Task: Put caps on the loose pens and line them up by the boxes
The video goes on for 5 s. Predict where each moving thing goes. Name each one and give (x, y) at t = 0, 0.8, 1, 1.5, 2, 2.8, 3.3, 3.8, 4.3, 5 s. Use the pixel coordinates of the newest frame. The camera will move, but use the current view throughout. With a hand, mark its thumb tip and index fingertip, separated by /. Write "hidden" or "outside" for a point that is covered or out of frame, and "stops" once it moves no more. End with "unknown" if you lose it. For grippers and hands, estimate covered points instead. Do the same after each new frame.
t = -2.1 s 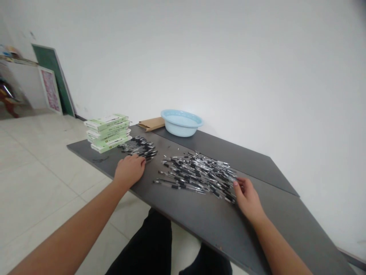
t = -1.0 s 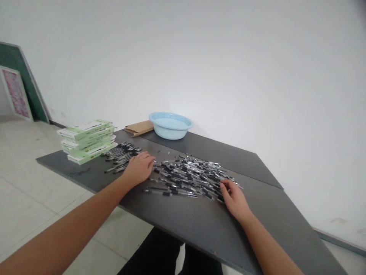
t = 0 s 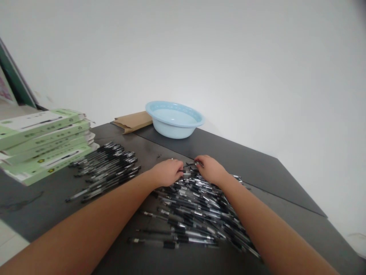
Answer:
clear pen with black grip: (181, 171) (179, 166) (180, 163) (181, 170) (191, 190) (188, 185) (187, 185) (188, 184) stops
left hand: (184, 174)/(180, 172) (186, 164)/(179, 170) (186, 162)/(178, 171) (187, 169)/(184, 174) (198, 194)/(199, 191) (193, 189)/(193, 188) (192, 189)/(193, 188) (195, 189)/(194, 186) stops
right hand: (195, 165)/(195, 162) (192, 171)/(190, 172) (194, 168)/(194, 169) (215, 184)/(212, 186) (224, 196)/(215, 189) (242, 192)/(239, 191) (245, 197)/(242, 196) (238, 193)/(238, 196) (235, 188)/(236, 191) (238, 174)/(237, 175)

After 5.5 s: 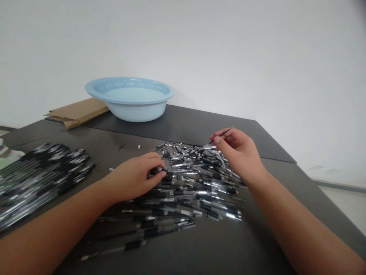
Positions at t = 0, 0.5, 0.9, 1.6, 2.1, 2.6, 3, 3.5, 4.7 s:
clear pen with black grip: (156, 171) (157, 171) (151, 165) (147, 161) (148, 162) (152, 166) (157, 174) (165, 184) (175, 187)
thin pen refill: (221, 135) (194, 165) hidden hidden hidden hidden hidden hidden hidden
small silver pen tip: hidden hidden hidden hidden hidden hidden (190, 172) (180, 186) (183, 186)
left hand: (165, 173)/(165, 171) (167, 173)/(164, 177) (165, 164)/(164, 172) (158, 156)/(159, 166) (159, 159)/(158, 169) (163, 164)/(162, 170) (168, 173)/(167, 176) (173, 185)/(171, 187) (174, 188)/(179, 186)
right hand: (213, 139)/(214, 141) (184, 170)/(182, 166) (183, 178)/(178, 153) (164, 148)/(166, 144) (161, 151)/(161, 146) (171, 150)/(167, 146) (193, 176)/(188, 173) (183, 189)/(180, 177) (186, 188)/(181, 179)

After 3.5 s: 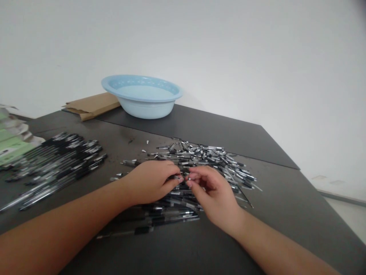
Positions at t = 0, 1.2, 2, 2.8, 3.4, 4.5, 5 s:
clear pen with black grip: (172, 178) (182, 181) (180, 182) (182, 185) (166, 166) (172, 175) (177, 174)
small silver pen tip: (188, 180) (190, 180) (189, 182) (189, 184) (178, 161) hidden hidden
left hand: (180, 179)/(177, 181) (181, 182)/(185, 181) (181, 185)/(184, 182) (182, 186)/(184, 185) (173, 166)/(164, 173) (180, 176)/(182, 178) (180, 179)/(185, 173)
right hand: (190, 183)/(188, 171) (193, 183)/(189, 174) (194, 188)/(189, 185) (192, 185)/(189, 186) (171, 151)/(166, 152) (196, 178)/(197, 173) (195, 180)/(193, 174)

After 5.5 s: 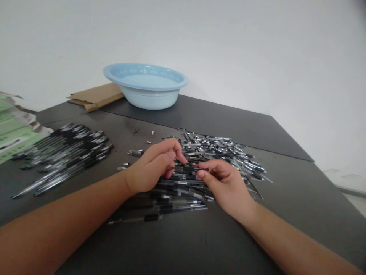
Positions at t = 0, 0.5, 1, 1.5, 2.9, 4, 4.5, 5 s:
clear pen with black grip: (182, 166) (175, 158) (100, 205) (167, 270) (63, 178) (81, 187) stops
clear pen cap with black clip: (199, 169) (198, 151) (131, 186) (200, 259) hidden hidden hidden hidden
clear pen with black grip: hidden hidden hidden hidden hidden hidden (164, 144) (177, 177)
left hand: (176, 155)/(180, 159) (182, 161)/(190, 155) (105, 206)/(115, 195) outside/(178, 270) (80, 175)/(75, 176) (97, 157)/(96, 159) (174, 141)/(165, 154) (184, 181)/(180, 183)
right hand: (198, 173)/(196, 169) (197, 183)/(205, 152) (179, 222)/(171, 187) outside/(159, 228) (163, 252)/(147, 213) (164, 251)/(148, 214) (208, 169)/(202, 161) (195, 188)/(187, 179)

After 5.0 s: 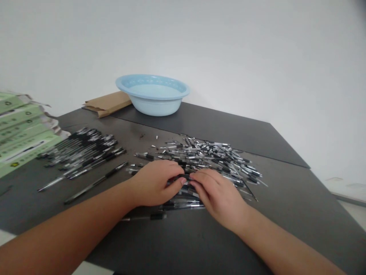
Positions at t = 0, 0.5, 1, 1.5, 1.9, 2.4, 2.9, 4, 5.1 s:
clear pen with black grip: (178, 177) (186, 178) (166, 149) (180, 166) (182, 171) (181, 171) (181, 172) (180, 172) (184, 174)
left hand: (185, 181)/(181, 183) (185, 181)/(182, 184) (171, 156)/(174, 159) (180, 167)/(182, 168) (185, 174)/(185, 174) (184, 175)/(184, 176) (183, 174)/(183, 175) (183, 176)/(183, 177) (184, 177)/(190, 174)
right hand: (194, 186)/(187, 179) (194, 184)/(190, 181) (226, 155)/(222, 155) (227, 159)/(224, 159) (211, 169)/(202, 163) (220, 151)/(214, 151) (210, 153)/(206, 153) (198, 147)/(195, 147) (203, 174)/(203, 171)

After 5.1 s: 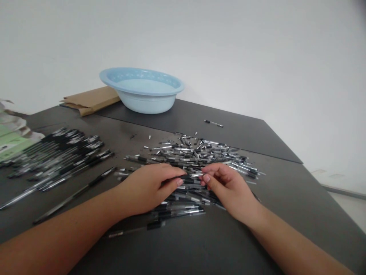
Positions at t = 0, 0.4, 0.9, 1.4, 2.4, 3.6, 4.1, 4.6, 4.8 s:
clear pen with black grip: (181, 177) (183, 183) (183, 185) (183, 189) (184, 195) hidden hidden (187, 190) (185, 185)
clear pen cap with black clip: (201, 176) (196, 183) (194, 185) (196, 189) (197, 195) hidden hidden (200, 190) (198, 185)
clear pen with black grip: (214, 123) (214, 123) (214, 123) (214, 123) (214, 123) (220, 109) (220, 109) (206, 119) (199, 129)
left hand: (181, 181)/(187, 177) (180, 187)/(187, 186) (180, 189)/(188, 188) (180, 193)/(190, 197) (180, 197)/(190, 201) unknown
right hand: (203, 177)/(201, 173) (197, 185)/(195, 183) (198, 187)/(193, 186) (203, 195)/(198, 190) (202, 200)/(199, 195) (224, 111)/(226, 109) (222, 113)/(225, 111) (211, 122)/(211, 119) (206, 132)/(206, 129)

